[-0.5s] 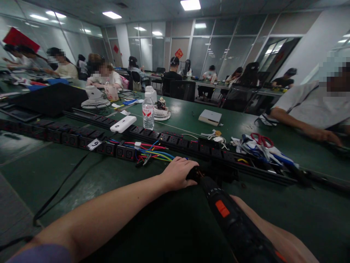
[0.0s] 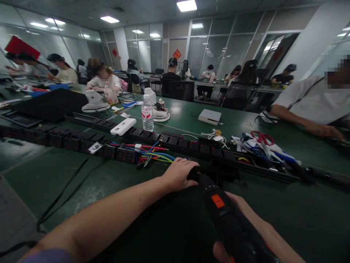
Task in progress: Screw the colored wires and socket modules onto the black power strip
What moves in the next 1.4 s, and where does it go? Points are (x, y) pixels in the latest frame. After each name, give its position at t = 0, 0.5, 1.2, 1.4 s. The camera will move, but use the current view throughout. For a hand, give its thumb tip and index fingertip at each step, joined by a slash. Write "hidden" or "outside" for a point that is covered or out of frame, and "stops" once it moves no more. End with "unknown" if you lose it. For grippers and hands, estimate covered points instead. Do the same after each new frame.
black and orange electric screwdriver: (225, 216) (220, 215) (216, 215) (215, 216)
right hand: (218, 242)/(215, 196) (209, 235)/(211, 193) (210, 236)/(206, 192) (207, 237)/(203, 195)

